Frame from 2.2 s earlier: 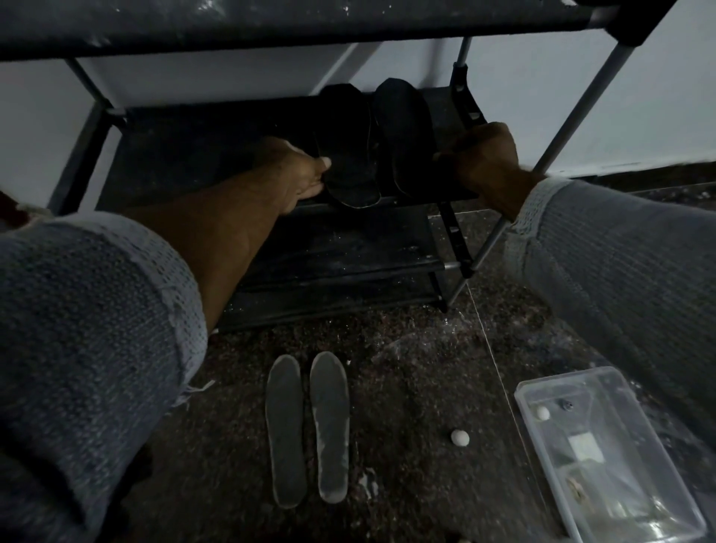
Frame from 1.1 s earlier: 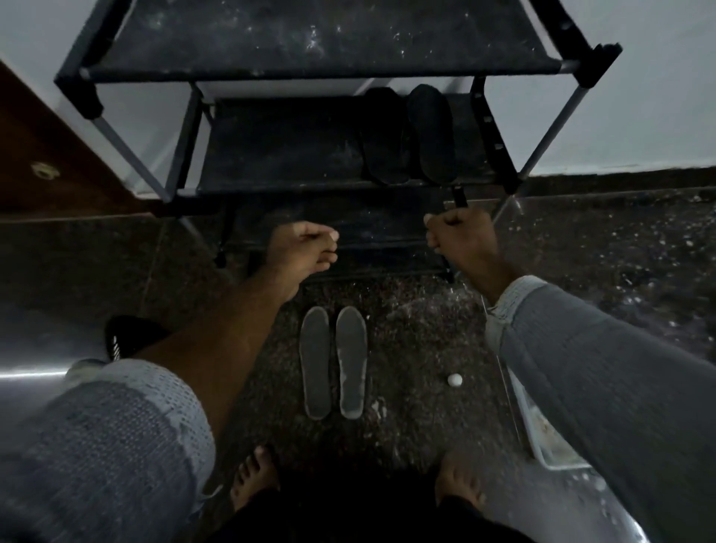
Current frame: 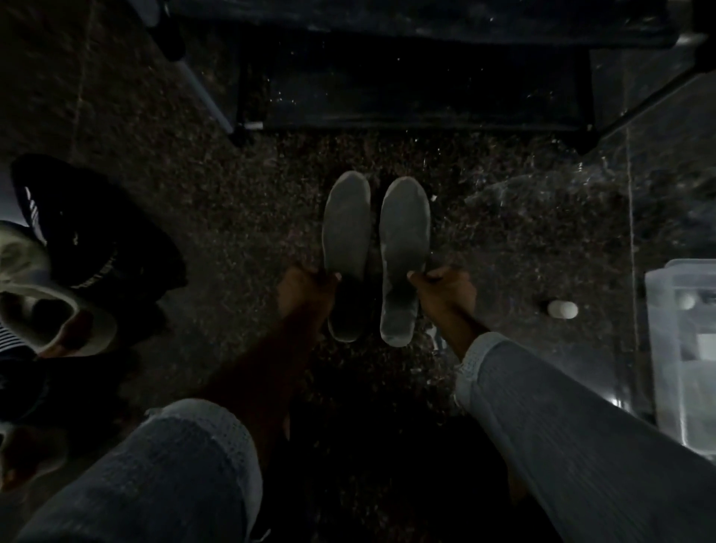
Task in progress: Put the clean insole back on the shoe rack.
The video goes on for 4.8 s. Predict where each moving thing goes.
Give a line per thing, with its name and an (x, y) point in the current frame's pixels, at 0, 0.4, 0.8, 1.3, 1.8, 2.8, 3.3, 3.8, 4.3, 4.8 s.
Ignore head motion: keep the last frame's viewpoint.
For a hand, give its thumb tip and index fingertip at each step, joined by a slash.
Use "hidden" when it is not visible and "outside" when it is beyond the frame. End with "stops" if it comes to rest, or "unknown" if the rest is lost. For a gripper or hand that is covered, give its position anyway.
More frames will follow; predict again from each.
grey insole: (347, 255) (347, 255) (334, 233) (291, 162) hidden outside outside outside outside outside
grey insole: (403, 257) (401, 259) (404, 259) (405, 174) hidden outside outside outside outside outside
right hand: (411, 269)/(420, 277) (410, 272)/(421, 276) (412, 266)/(420, 272) (438, 202)/(444, 214) unknown

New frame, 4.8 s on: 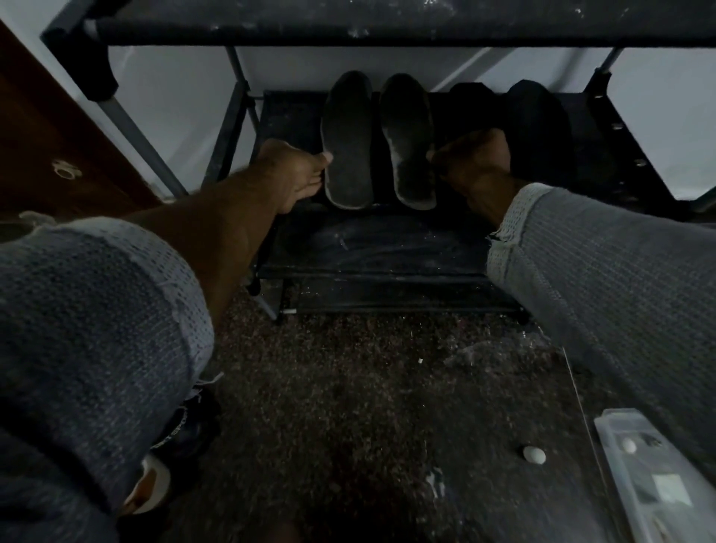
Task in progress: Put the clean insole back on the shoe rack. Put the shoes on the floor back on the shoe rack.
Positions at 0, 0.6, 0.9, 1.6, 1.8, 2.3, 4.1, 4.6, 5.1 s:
black sports shoe with white stripes: outside outside outside outside outside outside (62, 506) (48, 488) (84, 387)
left hand: (333, 155)/(326, 163) (332, 158)/(319, 161) (326, 150)/(319, 165) (2, 388)/outside outside outside outside outside outside
right hand: (427, 147)/(440, 150) (434, 160)/(441, 157) (432, 150)/(439, 164) (366, 244)/(368, 272) (210, 299)/(205, 354) (10, 536)/outside (177, 494)/(173, 464) (53, 525)/(16, 480) (110, 456)/(90, 422)

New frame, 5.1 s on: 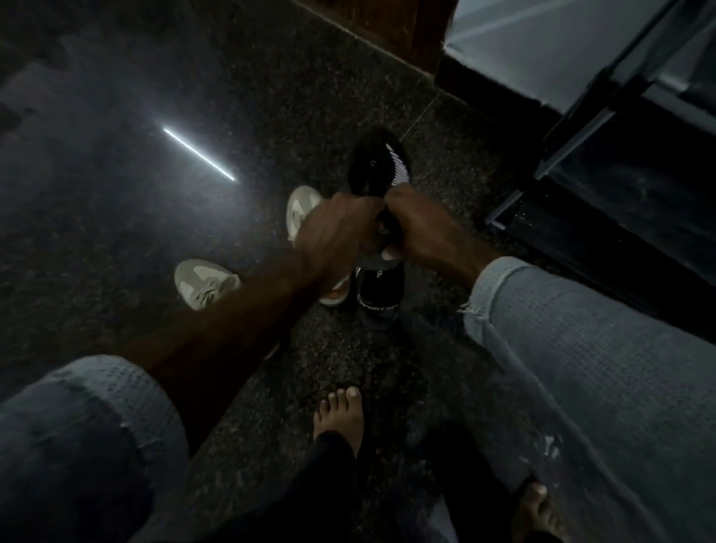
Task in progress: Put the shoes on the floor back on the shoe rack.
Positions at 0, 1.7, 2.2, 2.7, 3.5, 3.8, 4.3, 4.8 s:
black sports shoe with white stripes: (380, 185) (441, 265) (526, 163) hidden hidden hidden hidden hidden
black sports shoe with white stripes: (380, 291) (384, 256) (434, 136) hidden hidden hidden hidden hidden
left hand: (356, 391)/(352, 373) (383, 305)/(382, 300) (431, 244)/(418, 228) unknown
right hand: (388, 252)/(383, 216) (435, 319)/(430, 315) (516, 254)/(500, 251) unknown

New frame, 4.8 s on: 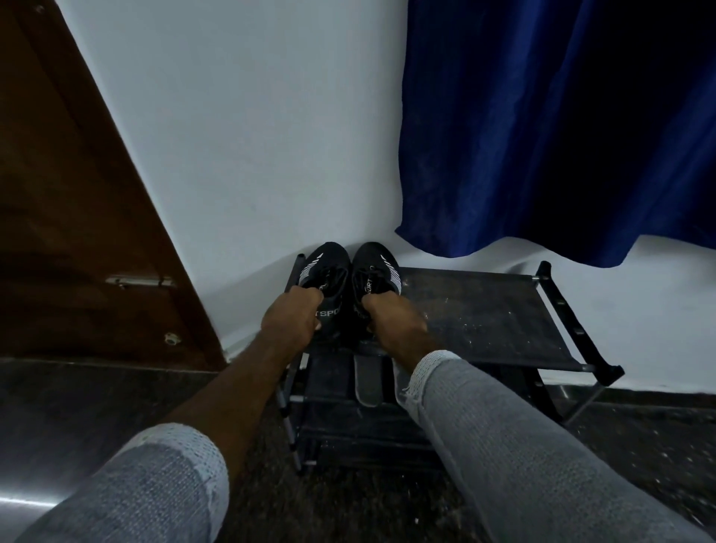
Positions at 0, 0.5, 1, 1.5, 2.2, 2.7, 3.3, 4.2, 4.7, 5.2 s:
black sports shoe with white stripes: (376, 282) (376, 282) (375, 281) (375, 278) (373, 297) stops
black sports shoe with white stripes: (324, 280) (325, 281) (323, 282) (324, 286) (313, 303) stops
cream lace-up sneaker: outside outside outside outside outside outside outside outside outside (207, 537)
left hand: (314, 322)/(314, 308) (314, 321)/(314, 306) (314, 320)/(311, 307) (314, 330)/(309, 282) outside outside outside outside outside outside
right hand: (374, 321)/(368, 312) (374, 316)/(370, 308) (377, 315)/(371, 307) (360, 315)/(370, 289) (200, 538)/(215, 505) outside outside outside outside outside

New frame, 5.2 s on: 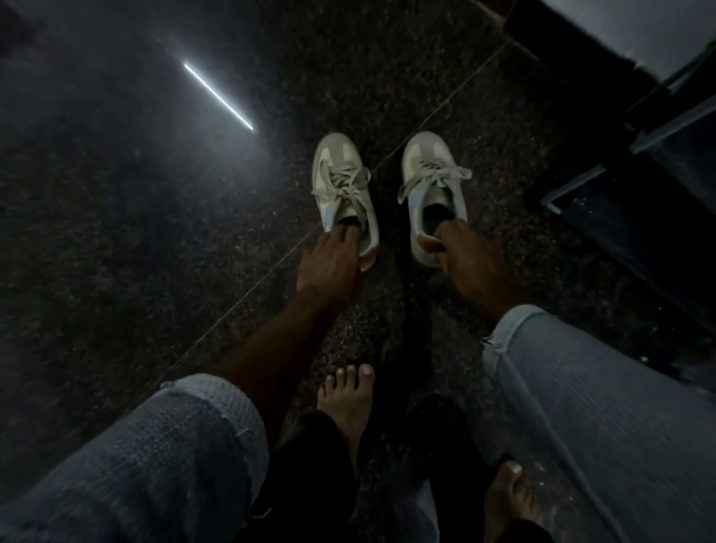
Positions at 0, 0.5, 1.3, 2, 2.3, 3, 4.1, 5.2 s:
cream lace-up sneaker: (433, 193) (423, 216) (423, 225) outside hidden hidden hidden hidden
cream lace-up sneaker: (343, 199) (350, 216) (355, 223) outside hidden hidden hidden hidden
left hand: (357, 262)/(353, 235) (369, 291)/(368, 274) (374, 287)/(370, 276) (691, 272)/(563, 218) unknown
right hand: (435, 246)/(438, 250) (433, 294)/(429, 284) (426, 285)/(423, 290) (688, 249)/(646, 212) unknown

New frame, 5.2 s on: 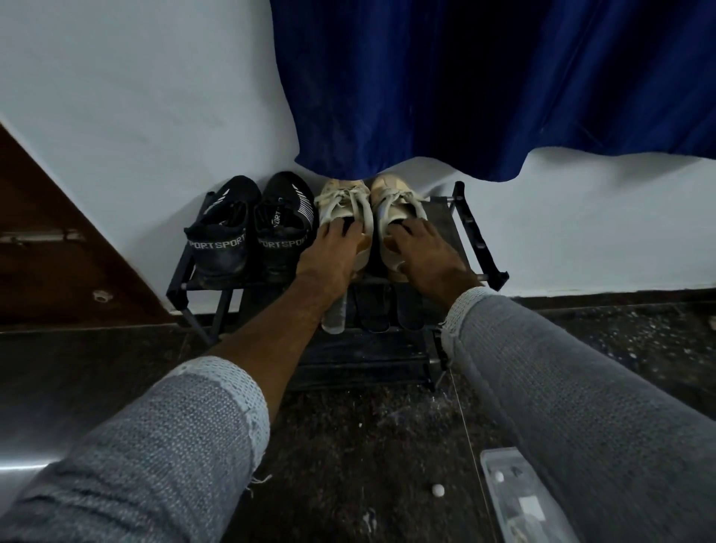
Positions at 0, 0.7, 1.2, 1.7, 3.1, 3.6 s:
cream lace-up sneaker: (398, 218) (401, 240) (401, 240) (401, 240) hidden hidden
cream lace-up sneaker: (343, 216) (341, 236) (341, 236) (341, 236) hidden hidden
left hand: (355, 269)/(357, 224) (314, 398)/(306, 320) (364, 479)/(356, 401) (365, 462)/(353, 403) (368, 506)/(363, 475) (415, 486)/(414, 447)
right hand: (398, 265)/(392, 231) (438, 393)/(430, 315) (487, 484)/(483, 414) (446, 459)/(446, 427) (403, 490)/(393, 475) (450, 463)/(446, 444)

